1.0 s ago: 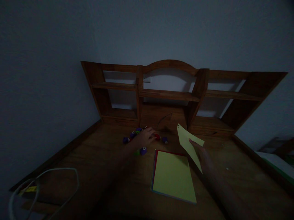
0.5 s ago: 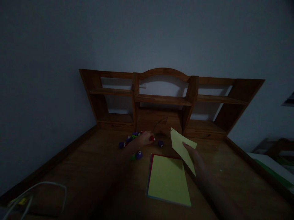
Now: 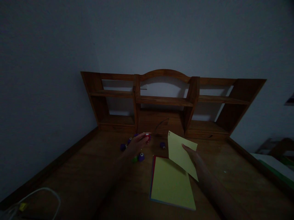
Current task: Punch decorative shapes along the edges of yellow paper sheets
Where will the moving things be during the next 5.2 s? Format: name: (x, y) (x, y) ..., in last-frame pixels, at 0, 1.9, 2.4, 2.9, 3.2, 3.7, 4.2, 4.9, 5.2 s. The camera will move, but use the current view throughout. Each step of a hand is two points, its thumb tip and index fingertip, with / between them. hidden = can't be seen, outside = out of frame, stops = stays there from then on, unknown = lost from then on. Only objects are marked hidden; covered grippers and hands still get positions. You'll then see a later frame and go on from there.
yellow paper sheet with punched edge: (182, 153) hidden hidden (184, 153) (179, 158) (176, 161) (174, 163) (174, 164) (173, 166)
small red craft punch: (147, 136) (172, 144) (164, 144) (155, 144) (153, 145) (152, 145) (154, 148) (154, 147) (155, 151)
left hand: (148, 138)/(150, 134) (167, 151)/(170, 147) (178, 144)/(177, 141) (152, 142)/(156, 142) (151, 143)/(154, 142) (154, 147)/(154, 143) (151, 147)/(152, 145) (155, 149)/(157, 145) (158, 154)/(157, 148)

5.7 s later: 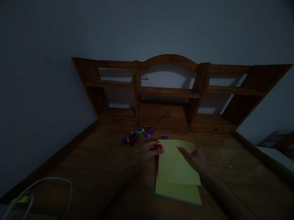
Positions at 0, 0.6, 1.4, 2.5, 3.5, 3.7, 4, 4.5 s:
small red craft punch: (158, 147) (159, 147) (158, 146) (157, 146) (157, 144) (151, 140) (146, 137) (142, 142)
left hand: (163, 150)/(162, 145) (164, 150)/(163, 146) (164, 148)/(163, 146) (163, 148)/(162, 145) (161, 144)/(162, 143) unknown
right hand: (180, 147)/(179, 151) (180, 146)/(180, 151) (179, 148)/(179, 151) (179, 148)/(178, 152) (181, 146)/(180, 149) (183, 145)/(182, 148) stops

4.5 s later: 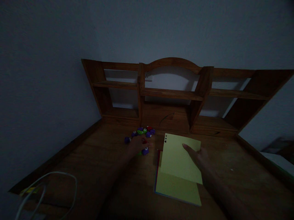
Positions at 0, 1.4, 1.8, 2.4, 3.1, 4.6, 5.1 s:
yellow paper sheet with punched edge: (182, 158) (198, 140) (200, 140) (196, 143) (187, 152) (183, 158) (181, 159)
small purple craft punch: (167, 139) (167, 139) (167, 139) (164, 142) (163, 144) (165, 144) (163, 144)
left hand: (151, 143)/(148, 143) (161, 139)/(162, 141) (172, 144)/(170, 139) (168, 144)/(167, 140) (164, 143)/(166, 142) (165, 143)/(166, 140) (167, 147)/(167, 142)
right hand: (184, 145)/(185, 148) (199, 144)/(197, 141) (200, 139)/(198, 138) (199, 140)/(197, 141) (191, 142)/(189, 145) (186, 146)/(186, 148) (184, 146)/(184, 149)

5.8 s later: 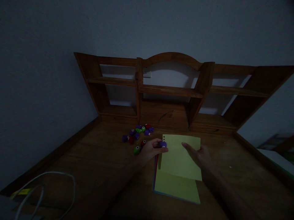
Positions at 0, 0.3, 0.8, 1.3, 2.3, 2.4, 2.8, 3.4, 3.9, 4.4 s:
yellow paper sheet with punched edge: (181, 156) (181, 156) (181, 156) (181, 157) (181, 157) (181, 158) (181, 157) (182, 155) (183, 153) (185, 150)
small purple craft punch: (163, 145) (163, 145) (162, 145) (162, 145) (162, 145) (162, 145) (162, 144) (157, 139) (151, 131) (149, 141)
left hand: (168, 151)/(165, 143) (168, 150)/(166, 144) (168, 149)/(166, 143) (167, 148)/(167, 145) (168, 148)/(167, 146) (168, 148)/(168, 146) (168, 147)/(168, 145) (163, 139)/(164, 140) (153, 131)/(151, 132) (157, 143)/(153, 144)
right hand: (184, 144)/(184, 146) (184, 143)/(184, 146) (184, 144)/(184, 147) (184, 144)/(184, 147) (184, 144)/(183, 147) (184, 144)/(183, 146) (183, 143)/(183, 146) (185, 142)/(185, 145) (187, 141)/(186, 144) (190, 140)/(189, 142)

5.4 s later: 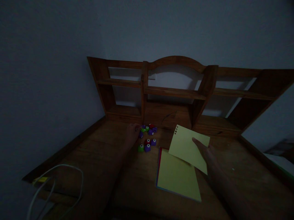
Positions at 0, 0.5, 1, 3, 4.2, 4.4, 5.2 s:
yellow paper sheet with punched edge: (190, 149) (189, 149) (188, 150) (185, 152) (183, 160) (181, 163) (181, 163)
small purple craft punch: (141, 134) (140, 133) (150, 127) (159, 136) (163, 137) (164, 139) (173, 146)
left hand: (141, 128)/(141, 128) (145, 135)/(143, 134) (153, 130)/(151, 124) (159, 135)/(163, 132) (167, 143)/(168, 135) (168, 145)/(169, 137) (171, 151)/(174, 144)
right hand: (195, 140)/(195, 142) (195, 140)/(193, 141) (192, 141)/(191, 144) (188, 141)/(189, 144) (184, 146)/(186, 142) (187, 145)/(188, 137) (181, 157)/(175, 150)

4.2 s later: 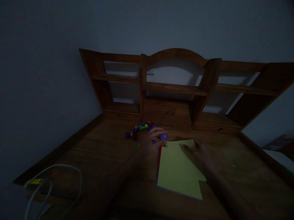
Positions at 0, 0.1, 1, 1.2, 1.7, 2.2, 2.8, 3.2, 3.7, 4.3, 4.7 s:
small purple craft punch: (164, 136) (164, 138) (171, 145) (172, 146) (173, 146) (174, 148) (172, 143) (174, 146) (172, 144) (165, 139) (168, 142)
left hand: (167, 141)/(168, 133) (168, 143)/(169, 135) (171, 149)/(175, 142) (172, 150)/(175, 143) (173, 149)/(177, 142) (172, 151)/(178, 143) (176, 147)/(174, 138) (173, 141)/(174, 144) (177, 148)/(178, 145) (165, 134)/(168, 139) (167, 139)/(169, 141)
right hand: (185, 144)/(186, 140) (187, 142)/(189, 134) (181, 156)/(176, 149) (182, 157)/(176, 150) (184, 158)/(179, 150) (184, 159)/(180, 151) (186, 152)/(186, 144) (175, 156)/(176, 141) (176, 155)/(176, 142) (178, 153)/(178, 141) (179, 153)/(179, 142)

